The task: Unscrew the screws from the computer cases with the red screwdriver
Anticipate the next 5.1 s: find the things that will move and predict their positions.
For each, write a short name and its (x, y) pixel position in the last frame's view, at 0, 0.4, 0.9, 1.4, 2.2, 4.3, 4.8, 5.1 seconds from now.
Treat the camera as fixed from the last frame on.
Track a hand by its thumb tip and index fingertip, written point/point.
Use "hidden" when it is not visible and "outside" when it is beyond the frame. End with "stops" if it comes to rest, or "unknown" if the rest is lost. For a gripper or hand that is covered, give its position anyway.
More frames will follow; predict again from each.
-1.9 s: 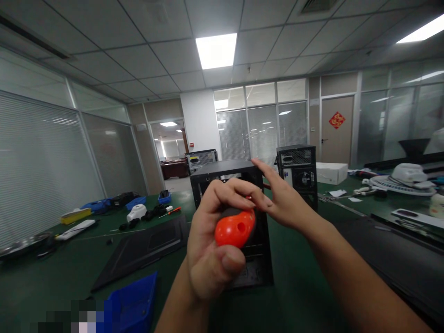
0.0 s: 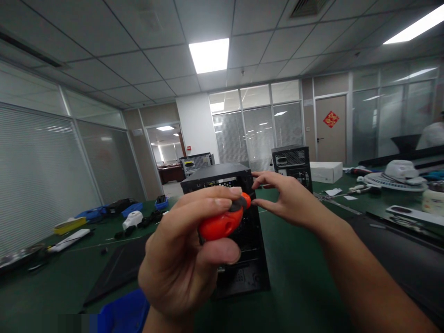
red and black screwdriver: hidden (237, 227) (256, 251) (269, 282) (294, 280) (246, 279) (251, 273) (266, 276)
right hand: (255, 201)/(254, 189) (257, 196)/(255, 195) (255, 197)/(254, 196) (257, 197)/(256, 198) (257, 199)/(249, 198) (251, 222)/(256, 207) (241, 207)/(239, 168) (245, 205)/(239, 169)

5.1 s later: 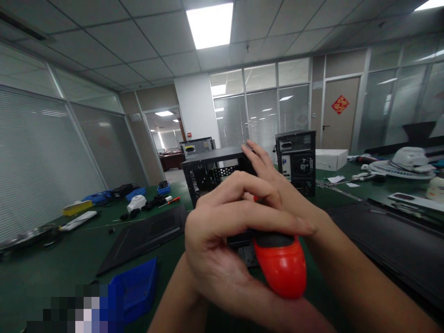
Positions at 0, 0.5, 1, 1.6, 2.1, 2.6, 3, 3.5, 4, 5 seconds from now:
red and black screwdriver: (276, 252) (272, 241) (269, 238) (269, 242) (263, 238) (267, 239) (242, 242) (272, 237) (255, 224) (210, 198)
right hand: (248, 187)/(242, 149) (249, 187)/(242, 149) (247, 188)/(241, 149) (248, 189)/(242, 149) (248, 191)/(242, 148) (243, 187)/(241, 148) (244, 178)/(242, 148) (246, 178)/(241, 149) (240, 188)/(242, 147) (251, 196)/(243, 148)

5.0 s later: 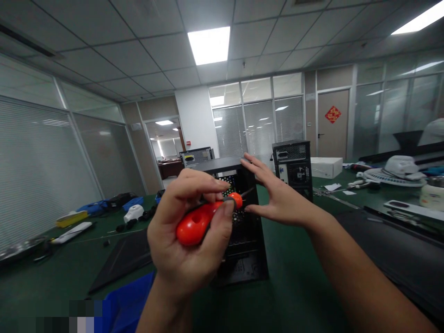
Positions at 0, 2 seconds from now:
red and black screwdriver: (210, 214) (330, 213)
left hand: (231, 206)/(226, 190) (248, 204)/(243, 196)
right hand: (249, 207)/(240, 161) (360, 255)/(360, 239)

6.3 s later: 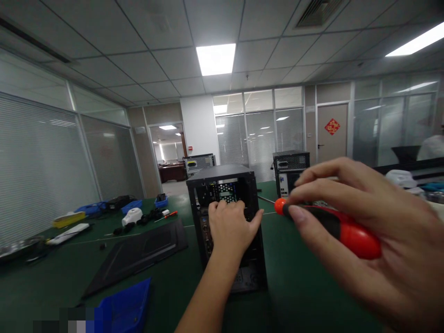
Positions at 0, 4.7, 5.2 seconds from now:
red and black screwdriver: (327, 222) (299, 261) (288, 249)

